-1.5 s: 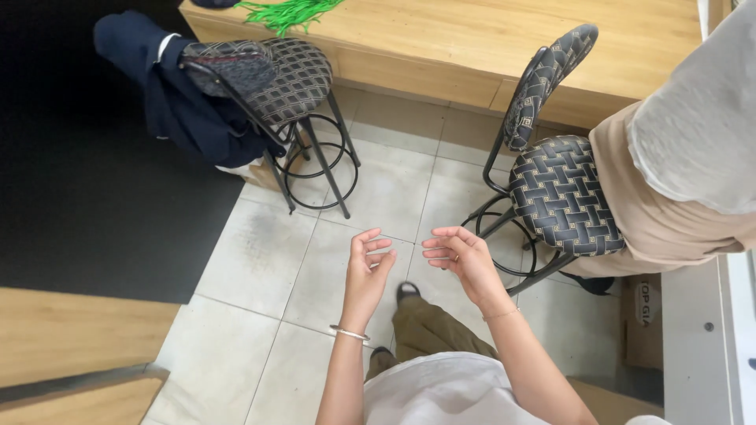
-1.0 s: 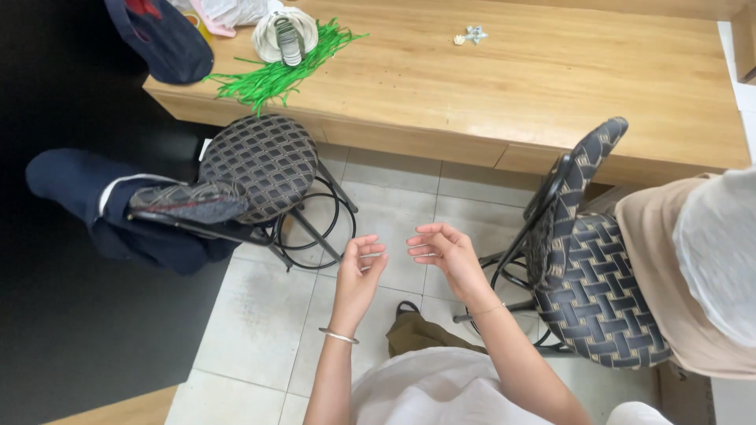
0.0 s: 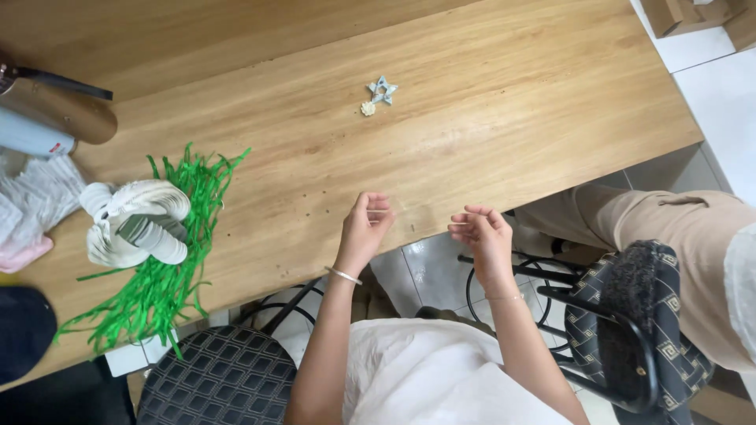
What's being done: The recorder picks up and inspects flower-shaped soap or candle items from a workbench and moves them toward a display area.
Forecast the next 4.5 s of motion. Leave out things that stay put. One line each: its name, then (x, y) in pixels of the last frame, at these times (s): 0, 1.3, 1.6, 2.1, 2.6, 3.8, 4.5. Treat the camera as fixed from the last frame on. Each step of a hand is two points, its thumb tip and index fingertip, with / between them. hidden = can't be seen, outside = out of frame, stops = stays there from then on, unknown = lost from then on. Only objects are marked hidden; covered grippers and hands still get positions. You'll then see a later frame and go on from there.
small cream flower-shaped candle: (367, 109) (371, 111) (397, 82) (415, 67) (408, 65) (430, 71) (430, 75)
left hand: (393, 214)/(386, 200) (378, 112)/(365, 100) (407, 86)/(395, 70) (427, 71)/(411, 34) (395, 51)/(412, 60) (430, 83)/(413, 52) (443, 81)/(421, 61)
right hand: (472, 217)/(467, 210) (448, 146)/(441, 147) (438, 110)/(425, 105) (442, 66)/(414, 56) (449, 75)/(421, 63) (461, 65)/(439, 56) (456, 61)/(419, 67)

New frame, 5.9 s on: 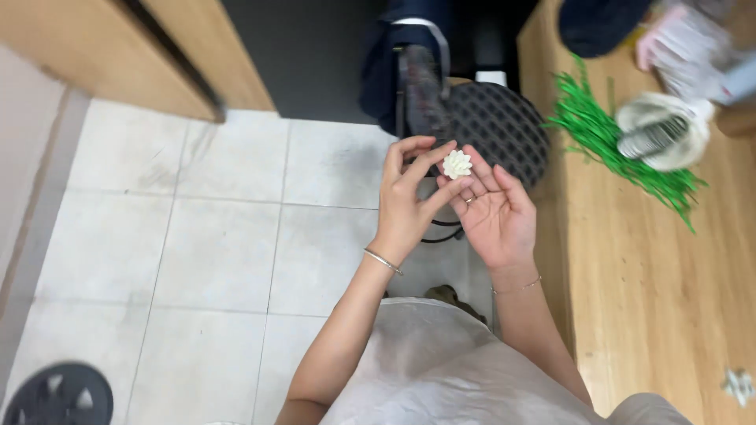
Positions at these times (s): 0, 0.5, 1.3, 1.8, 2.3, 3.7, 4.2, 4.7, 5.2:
small cream flower-shaped candle: (457, 164) (180, 221) outside outside outside hidden hidden hidden hidden
left hand: (465, 184)/(451, 145) (186, 232)/(144, 224) outside outside outside unknown
right hand: (500, 168)/(466, 150) (211, 187)/(182, 201) outside outside outside unknown

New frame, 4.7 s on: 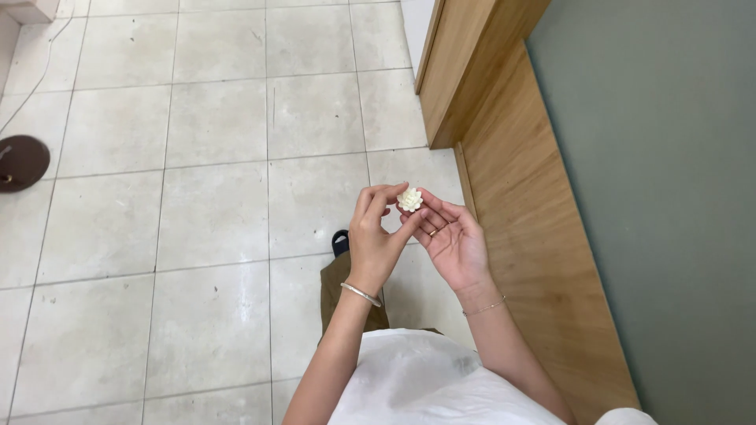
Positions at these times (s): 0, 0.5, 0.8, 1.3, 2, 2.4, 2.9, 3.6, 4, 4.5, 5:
small cream flower-shaped candle: (410, 199) outside outside outside outside outside outside outside outside stops
left hand: (422, 212)/(406, 186) outside outside outside outside outside outside outside outside outside outside
right hand: (450, 201)/(419, 192) outside outside outside outside outside outside outside outside outside outside

